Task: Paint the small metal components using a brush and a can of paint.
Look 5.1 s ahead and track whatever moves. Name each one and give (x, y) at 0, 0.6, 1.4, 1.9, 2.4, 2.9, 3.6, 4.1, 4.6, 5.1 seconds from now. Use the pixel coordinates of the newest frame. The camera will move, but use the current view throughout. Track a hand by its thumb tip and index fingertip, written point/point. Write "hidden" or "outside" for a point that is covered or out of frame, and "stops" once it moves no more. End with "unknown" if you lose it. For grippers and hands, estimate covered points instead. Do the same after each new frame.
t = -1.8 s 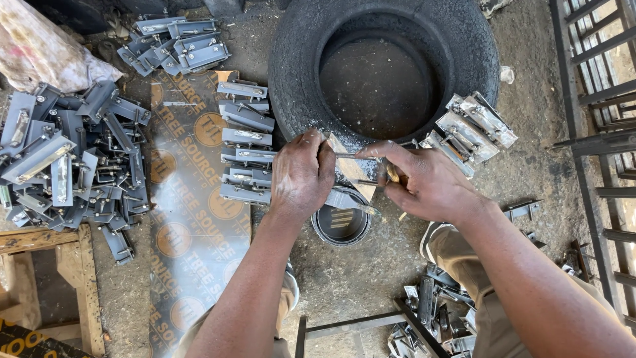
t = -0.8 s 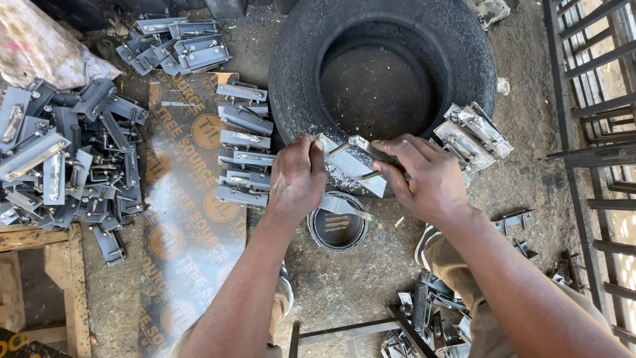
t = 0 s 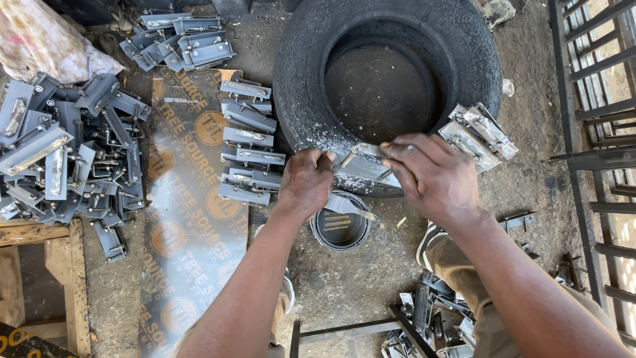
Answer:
grey metal angle bracket: (366, 165) (362, 160) (346, 156) (344, 151) (347, 147) (374, 134) (349, 143) (347, 144) (346, 145) (319, 154)
left hand: (337, 159)/(335, 176) (329, 154)/(328, 169) (320, 147)/(321, 159) (323, 147)/(331, 160) (324, 142)/(332, 158) (330, 139)/(349, 145) (325, 149)/(318, 165) (349, 137)/(359, 171) (362, 141)/(362, 164) (347, 167)/(320, 182)
right hand: (384, 158)/(383, 156) (365, 176)/(384, 142) (343, 201)/(362, 160) (345, 186)/(367, 152) (339, 190)/(356, 150) (341, 172)/(395, 145) (351, 146)/(366, 159) (342, 149)/(355, 168) (336, 163)/(347, 180) (356, 216)/(381, 195)

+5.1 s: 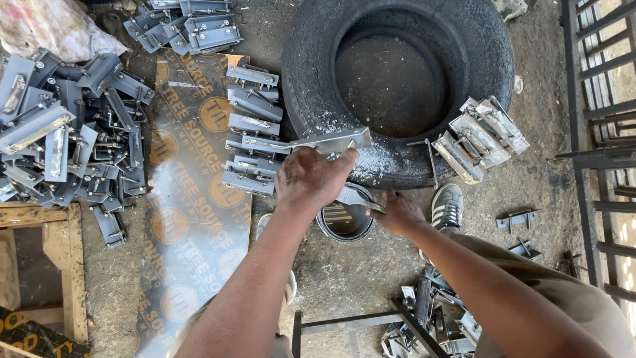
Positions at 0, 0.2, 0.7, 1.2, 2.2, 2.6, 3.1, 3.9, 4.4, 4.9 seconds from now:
grey metal angle bracket: (330, 142) (326, 152) (323, 147) (333, 144) (331, 141) (331, 138) (332, 140) (354, 131) (339, 146) (338, 162)
green-handled paintbrush: (362, 201) (359, 202) (457, 152) (413, 146) (419, 160) (409, 173) (411, 159) (490, 117) (507, 114) (503, 133)
left hand: (359, 156)/(329, 172) (354, 161)/(320, 177) (349, 145)/(324, 186) (355, 143)/(323, 173) (353, 137)/(313, 164) (358, 137)/(314, 166) (355, 138)/(316, 167) (368, 137)/(332, 169) (305, 122)/(310, 153) (323, 129)/(314, 151)
right hand: (362, 209)/(387, 189) (369, 217)/(377, 206) (498, 122)/(493, 138) (422, 135)/(420, 143) (418, 152)/(420, 168) (402, 163)/(403, 180) (411, 163)/(411, 178) (512, 95)/(494, 113) (517, 96)/(491, 111) (461, 138)/(446, 137)

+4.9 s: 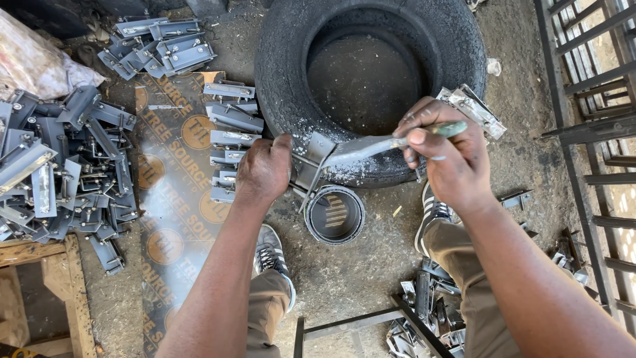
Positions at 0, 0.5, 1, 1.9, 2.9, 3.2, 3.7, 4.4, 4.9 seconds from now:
grey metal angle bracket: (312, 167) (310, 174) (311, 174) (314, 175) (315, 177) (318, 176) (315, 176) (311, 171) (309, 138)
green-handled paintbrush: (393, 142) (399, 146) (401, 153) (414, 151) (413, 131) (419, 131) (408, 123) (416, 125) (349, 181)
left hand: (291, 137)/(288, 158) (287, 134)/(290, 169) (293, 137)/(292, 171) (303, 142)/(297, 175) (296, 140)/(299, 158) (294, 138)/(293, 154) (297, 136)/(301, 156) (290, 130)/(289, 168) (300, 124)/(275, 145)
right hand: (416, 134)/(403, 134) (410, 136)/(402, 139) (396, 145)/(397, 149) (408, 143)/(404, 151) (422, 125)/(419, 129) (428, 126)/(426, 128) (415, 126)/(412, 130) (427, 116)/(421, 123) (364, 178)/(367, 176)

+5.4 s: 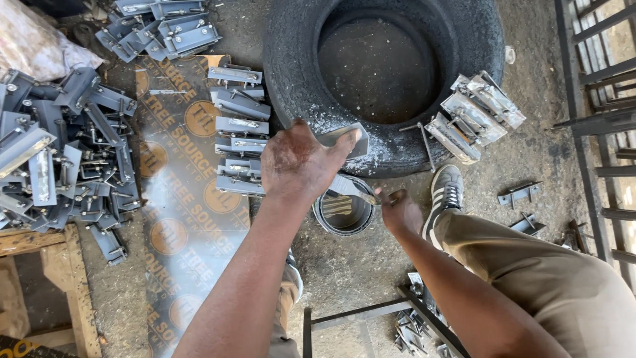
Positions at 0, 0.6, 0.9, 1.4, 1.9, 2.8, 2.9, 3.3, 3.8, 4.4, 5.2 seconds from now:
grey metal angle bracket: (340, 142) (354, 141) (373, 153) (404, 170) (417, 170) (418, 171) (417, 170) (414, 167) (421, 169) (418, 169) (413, 171)
metal bar with two bolts: (426, 145) (423, 136) (481, 124) (553, 157) outside outside outside (623, 199) (579, 205) (495, 230) (556, 199)
left hand: (355, 129)/(303, 136) (372, 168)/(322, 98) (394, 189)/(364, 92) (420, 227)/(397, 129) (434, 225)/(402, 132) (426, 220)/(412, 141) (423, 219)/(410, 142) (422, 223)/(413, 147) (429, 223)/(419, 145) (425, 219)/(428, 149) (414, 220)/(415, 146)
right hand: (376, 193)/(390, 202) (420, 149)/(428, 148) (445, 139)/(446, 138) (451, 153)/(453, 151) (464, 163)/(470, 165) (458, 175)/(468, 182) (460, 176)/(469, 184) (460, 191)/(459, 126) (447, 189)/(454, 131) (417, 198)/(414, 180) (446, 133)/(441, 115)

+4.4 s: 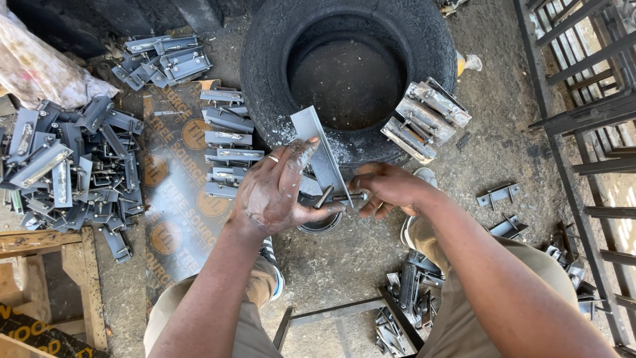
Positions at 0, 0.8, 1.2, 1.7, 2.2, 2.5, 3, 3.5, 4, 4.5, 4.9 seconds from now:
grey metal angle bracket: (321, 155) (319, 158) (329, 159) (328, 162) (329, 166) (329, 166) (329, 170) (326, 165) (325, 163) (326, 159) (312, 143)
metal bar with two bolts: (356, 196) (370, 162) (367, 165) (368, 170) (365, 175) (365, 194) (366, 198) (360, 172) (357, 158) (348, 149) (341, 143)
left hand: (339, 201)/(318, 137) (332, 202)/(312, 136) (341, 207)/(321, 142) (342, 206)/(320, 152) (344, 211)/(323, 170) (348, 207)/(325, 172) (347, 210)/(326, 176) (339, 205)/(320, 170) (339, 203)/(321, 171) (344, 203)/(326, 170) (337, 189)/(303, 162)
right hand: (349, 188)/(359, 176) (358, 127)/(354, 113) (348, 121)/(342, 112) (347, 121)/(336, 118) (343, 130)/(332, 129) (340, 132)/(333, 138) (339, 135)/(338, 149) (333, 133)/(332, 136) (331, 137)/(332, 142) (334, 135)/(338, 141) (347, 118)/(312, 146)

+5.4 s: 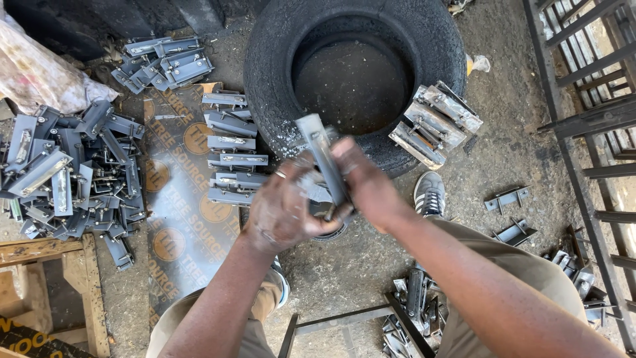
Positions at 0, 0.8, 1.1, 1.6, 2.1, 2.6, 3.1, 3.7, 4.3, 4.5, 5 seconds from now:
grey metal angle bracket: (323, 161) (342, 157) (336, 158) (274, 177) (250, 166) (260, 170) stops
metal bar with two bolts: (327, 159) (343, 155) (338, 159) (275, 177) hidden hidden hidden hidden hidden hidden hidden
left hand: (351, 202)/(325, 176) (362, 216)/(311, 149) (358, 214)/(322, 168) (321, 195)/(337, 171) (262, 202)/(323, 160) (315, 158)/(331, 146) (344, 155)/(334, 155) (344, 156)/(340, 162) stops
right hand: (346, 149)/(326, 174) (343, 171)/(345, 156) (336, 162)/(343, 151) (273, 184)/(278, 169) (259, 174)/(256, 156) (273, 182)/(277, 167) (395, 179)/(392, 157) (411, 162)/(436, 137) (419, 157)/(429, 138) (410, 158)/(429, 139) (414, 156)/(431, 141)

